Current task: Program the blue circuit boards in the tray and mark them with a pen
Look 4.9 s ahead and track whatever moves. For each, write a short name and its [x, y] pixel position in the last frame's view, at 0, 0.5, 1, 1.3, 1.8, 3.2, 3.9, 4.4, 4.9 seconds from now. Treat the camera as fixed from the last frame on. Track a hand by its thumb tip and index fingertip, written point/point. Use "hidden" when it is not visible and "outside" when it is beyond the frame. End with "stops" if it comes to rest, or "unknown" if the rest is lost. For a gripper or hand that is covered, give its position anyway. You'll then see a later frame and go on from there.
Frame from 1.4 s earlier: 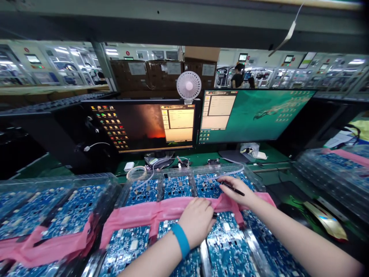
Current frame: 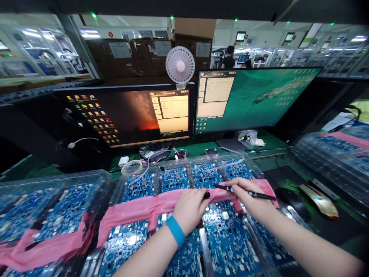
black marker pen: [245, 192] [236, 200] [236, 210] [228, 209] [221, 209] [211, 179] [211, 179] [211, 180] [205, 178]
black pen cap: [206, 195] [212, 204] [214, 214] [208, 207] [206, 208] [197, 188] [198, 189] [197, 189] [194, 188]
gray programming cable: [243, 158] [243, 158] [243, 158] [241, 160] [232, 157] [253, 190] [253, 189] [249, 190] [241, 180]
left hand: [209, 201]/[208, 194] [212, 210]/[210, 204] [213, 222]/[210, 215] [209, 213]/[205, 207] [207, 211]/[204, 204] [199, 192]/[199, 189] [200, 192]/[199, 187] [200, 193]/[199, 187] [197, 191]/[196, 185]
right hand: [231, 187]/[225, 188] [224, 192]/[218, 198] [220, 207]/[206, 203] [213, 183]/[210, 174] [199, 174]/[202, 175] [221, 226]/[220, 229] [220, 227]/[221, 229] [217, 229]/[220, 230] [279, 208]/[279, 209]

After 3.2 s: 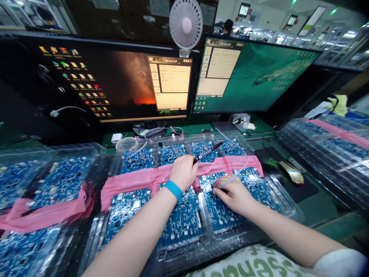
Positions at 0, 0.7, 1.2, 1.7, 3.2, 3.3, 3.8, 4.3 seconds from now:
black marker pen: [209, 152] [209, 152] [209, 153] [203, 151] [246, 203] [244, 206] [269, 221] [212, 153]
black pen cap: [195, 160] [196, 160] [195, 161] [192, 160] [220, 192] [213, 191] [177, 183] [145, 176]
gray programming cable: [246, 158] [246, 158] [241, 161] [235, 156] stops
left hand: [198, 163]/[196, 161] [198, 163]/[196, 159] [198, 163]/[196, 159] [195, 162]/[194, 157] [221, 197]/[216, 193] [229, 202]/[219, 195] [254, 223]/[227, 213] [143, 181]/[145, 184]
right hand: [216, 189]/[215, 191] [215, 190]/[215, 192] [212, 192]/[214, 193] [264, 173]/[263, 175] [230, 209]/[227, 198] [225, 202]/[224, 200] [255, 229]/[236, 225] [198, 146]/[192, 156]

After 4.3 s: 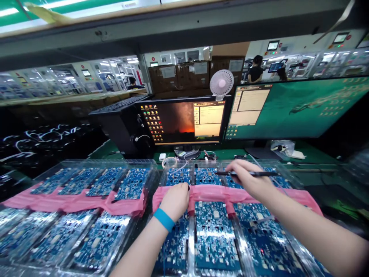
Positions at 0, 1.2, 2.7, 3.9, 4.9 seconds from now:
black marker pen: [248, 174] [196, 173] [217, 197] [191, 207] outside
black pen cap: [189, 187] hidden [195, 201] hidden hidden
gray programming cable: [184, 164] [184, 164] [184, 164] [180, 161] [191, 181]
left hand: [187, 191]/[188, 194] [186, 198]/[185, 201] [196, 201]/[196, 198] [171, 173]/[168, 176] [166, 220]/[162, 226]
right hand: [235, 167]/[230, 175] [188, 172]/[187, 175] unknown

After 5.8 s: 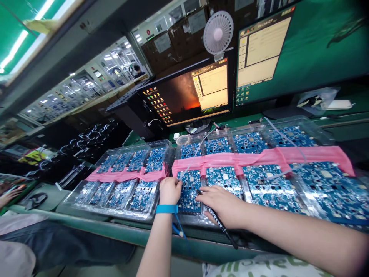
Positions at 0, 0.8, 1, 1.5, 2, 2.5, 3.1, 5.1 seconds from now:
black marker pen: [220, 225] [220, 224] [220, 224] [219, 223] [204, 226] [206, 225] [207, 225] hidden
gray programming cable: [198, 150] [197, 150] [197, 150] [198, 149] [200, 149] [197, 148] [197, 149] [202, 138]
left hand: [180, 181]/[178, 186] [182, 181]/[179, 185] [181, 181]/[179, 186] [182, 182]/[180, 187] [182, 181]/[180, 186] [180, 180]/[178, 185] [180, 180]/[179, 187] [249, 195]/[244, 188]
right hand: [207, 214]/[197, 203] [208, 214]/[197, 202] [208, 214]/[198, 202] [208, 214]/[197, 202] [194, 217]/[195, 206] stops

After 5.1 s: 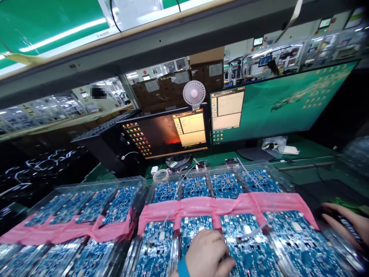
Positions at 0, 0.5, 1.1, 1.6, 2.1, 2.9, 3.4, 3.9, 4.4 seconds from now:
black marker pen: hidden outside outside [286, 240] [276, 236] [288, 259] outside outside outside
black pen cap: hidden [239, 271] outside outside outside [233, 252] outside hidden hidden
gray programming cable: [262, 191] [262, 191] [262, 191] [262, 191] [262, 191] [262, 191] [262, 191] [257, 197] [261, 197]
left hand: [232, 268]/[226, 256] outside/[243, 252] outside outside/[244, 275] outside/[245, 274] [231, 259]/[234, 253] outside/[240, 273] outside outside

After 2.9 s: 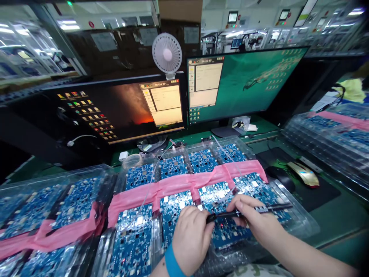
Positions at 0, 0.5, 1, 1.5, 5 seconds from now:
black marker pen: [254, 211] [254, 240] [237, 246] [235, 244] hidden
black pen cap: [211, 219] [219, 240] hidden hidden hidden
gray programming cable: [231, 168] [231, 168] [230, 166] [233, 167] [255, 149]
left hand: [209, 225]/[211, 219] [220, 246]/[217, 233] [221, 238]/[214, 237] [219, 239]/[214, 238] unknown
right hand: [233, 203]/[229, 213] [222, 233]/[205, 223] [225, 214]/[222, 207] [213, 202]/[213, 202] [266, 156]/[267, 158]

